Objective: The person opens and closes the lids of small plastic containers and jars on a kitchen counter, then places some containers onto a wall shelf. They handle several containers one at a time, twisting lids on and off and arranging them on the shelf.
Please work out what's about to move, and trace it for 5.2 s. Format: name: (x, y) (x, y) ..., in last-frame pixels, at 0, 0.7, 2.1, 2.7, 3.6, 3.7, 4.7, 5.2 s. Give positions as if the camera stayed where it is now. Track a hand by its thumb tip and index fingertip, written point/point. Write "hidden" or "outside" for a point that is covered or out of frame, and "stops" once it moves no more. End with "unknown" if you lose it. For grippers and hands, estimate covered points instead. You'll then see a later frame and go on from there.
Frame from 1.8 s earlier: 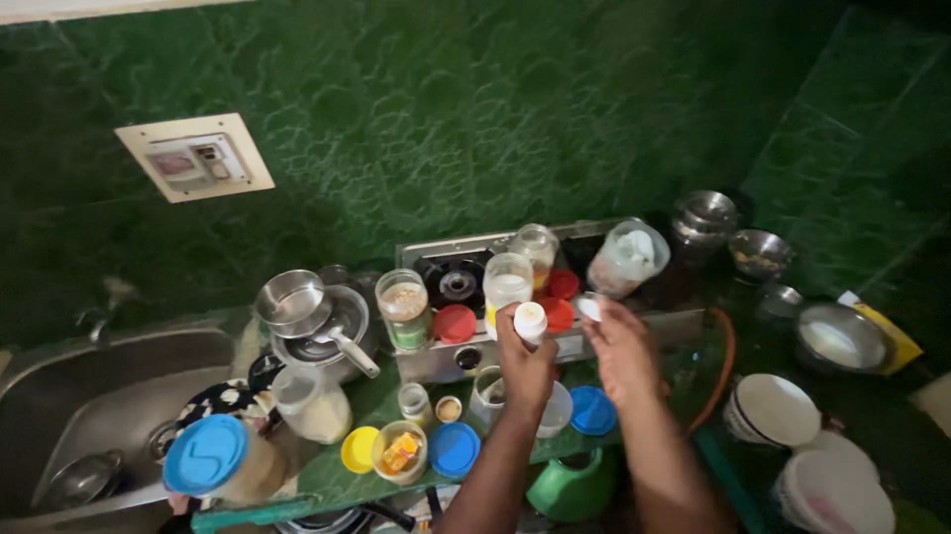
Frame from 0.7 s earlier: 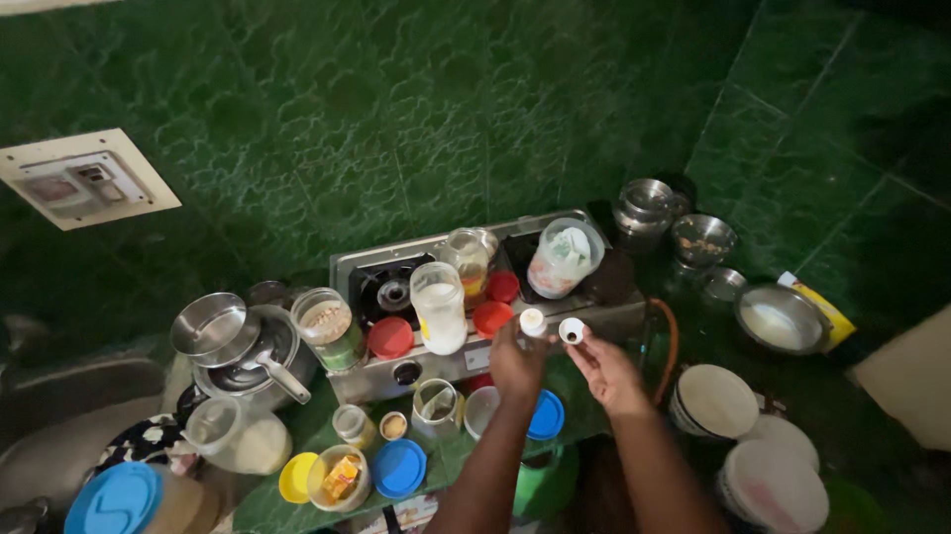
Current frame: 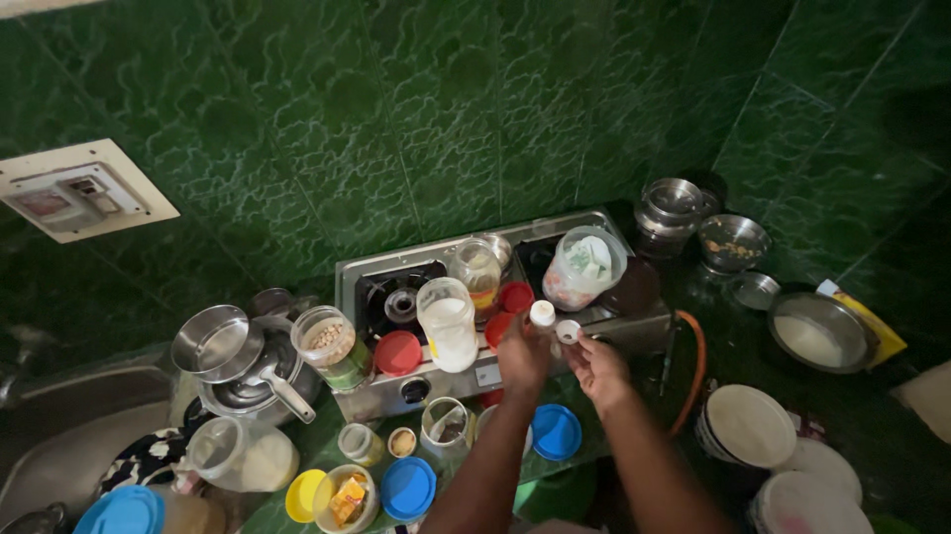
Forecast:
left hand: (543, 333)/(530, 306) (540, 334)/(517, 312) (687, 230)/(687, 193) outside outside outside outside outside
right hand: (579, 329)/(571, 331) (574, 328)/(569, 326) (802, 214)/(775, 164) outside outside outside outside outside

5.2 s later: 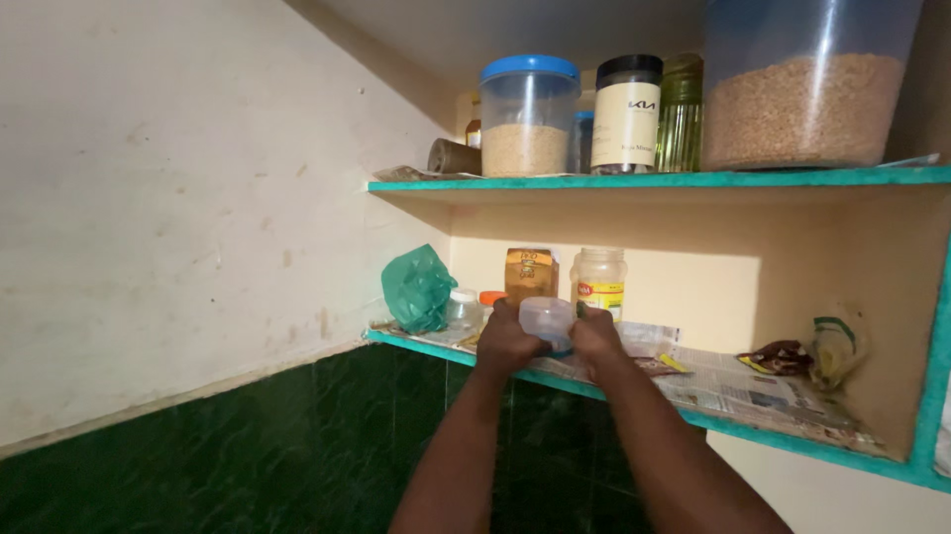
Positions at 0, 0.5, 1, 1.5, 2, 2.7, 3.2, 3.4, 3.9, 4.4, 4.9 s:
small clear plastic container: (547, 320) (553, 307) (523, 379) outside outside outside outside outside outside outside outside
round blue lid: (556, 352) (542, 325) (515, 411) outside outside outside outside outside outside outside outside
left hand: (542, 354)/(534, 327) (565, 342)/(523, 292) (542, 418)/(482, 389) outside outside outside outside outside outside outside outside
right hand: (572, 333)/(564, 321) (580, 290)/(569, 330) (564, 377)/(557, 352) outside outside outside outside outside outside outside outside

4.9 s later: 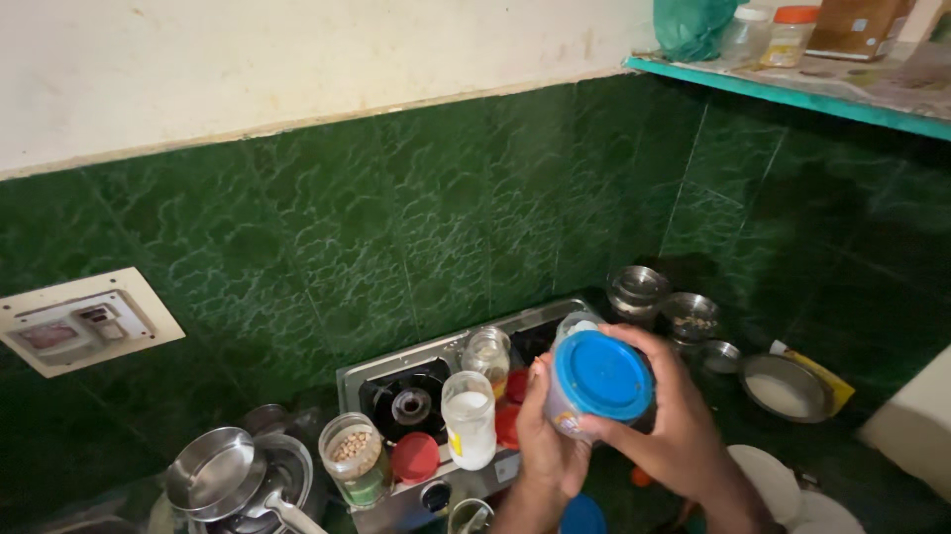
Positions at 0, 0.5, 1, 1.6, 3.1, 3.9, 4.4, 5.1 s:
small clear plastic container: (576, 400) (578, 407) (570, 436) (583, 405) (579, 414) (579, 396) (609, 406) (551, 406)
round blue lid: (603, 375) (580, 379) (579, 407) (595, 378) (602, 395) (615, 383) (653, 391) (693, 410)
left hand: (531, 364)/(564, 352) (513, 377)/(554, 351) (534, 370)/(598, 381) (526, 388)/(586, 363) (541, 379)/(611, 378) (539, 377)/(604, 370) (592, 404)/(601, 368) (521, 419)/(532, 401)
right hand: (584, 424)/(616, 331) (555, 422)/(617, 333) (582, 460)/(603, 358) (562, 412)/(635, 347) (562, 433)/(634, 353) (583, 423)/(632, 348) (641, 412)/(664, 365) (752, 406)/(697, 388)

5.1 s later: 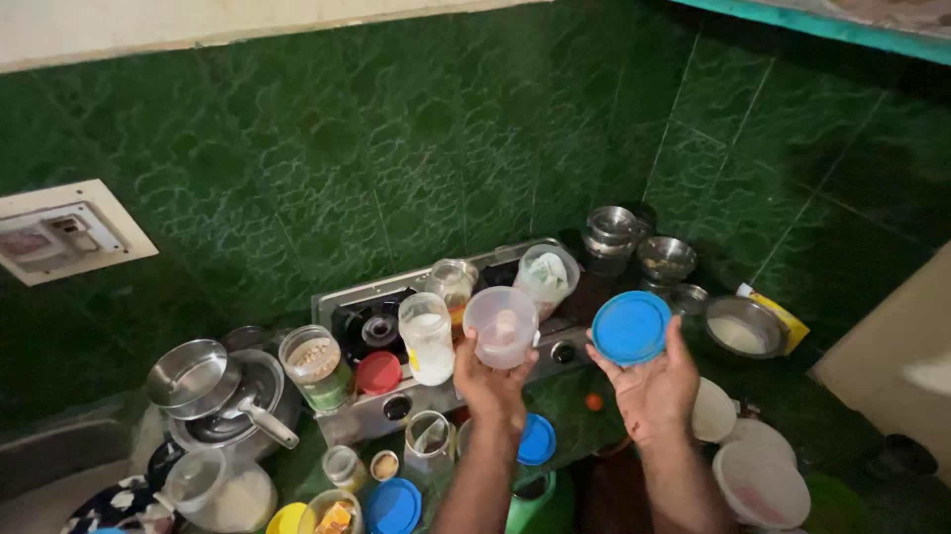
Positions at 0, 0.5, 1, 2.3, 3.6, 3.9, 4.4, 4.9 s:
small clear plastic container: (501, 326) (521, 345) (550, 371) (575, 422) (580, 422) (581, 428) (583, 420) (583, 420)
round blue lid: (632, 328) (601, 337) (614, 377) (621, 423) (591, 390) stops
left hand: (468, 336)/(485, 323) (487, 352)/(503, 345) (518, 385)/(527, 378) (557, 419)/(556, 423) (569, 429)/(572, 441) (568, 435)/(573, 446) (591, 441)/(586, 437) (584, 434)/(583, 438)
right hand: (682, 319)/(637, 307) (613, 340)/(603, 327) (619, 392)/(622, 375) (615, 425)/(611, 422) (604, 420)/(597, 413) (603, 424)/(596, 423) (604, 422)/(599, 419) (608, 423)/(604, 424)

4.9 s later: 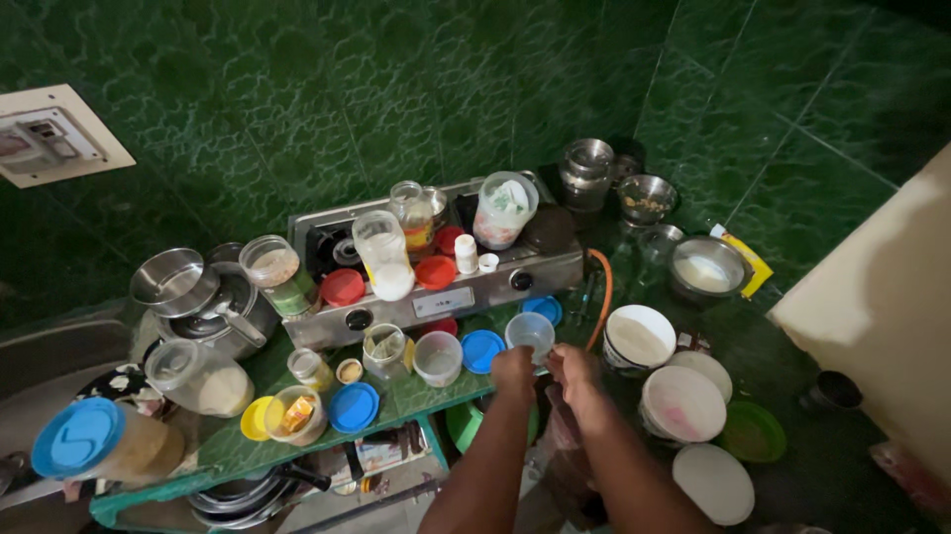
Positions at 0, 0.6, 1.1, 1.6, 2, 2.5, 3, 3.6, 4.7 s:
left hand: (529, 345)/(529, 349) (581, 257)/(593, 249) (687, 95)/(680, 72) (758, 32)/(761, 10) outside outside outside outside outside
right hand: (554, 338)/(551, 340) (614, 247)/(612, 235) (724, 78)/(719, 56) (800, 12)/outside outside outside outside outside outside

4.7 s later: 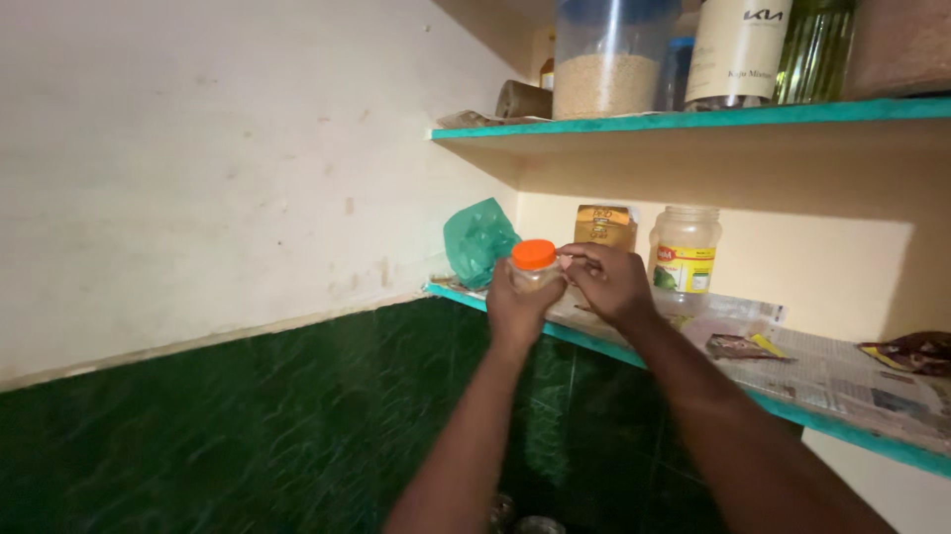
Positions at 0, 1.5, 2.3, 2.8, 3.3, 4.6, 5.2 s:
small jar with orange lid: (533, 267) outside outside hidden hidden hidden hidden
left hand: (561, 280)/(529, 260) outside outside outside outside outside outside

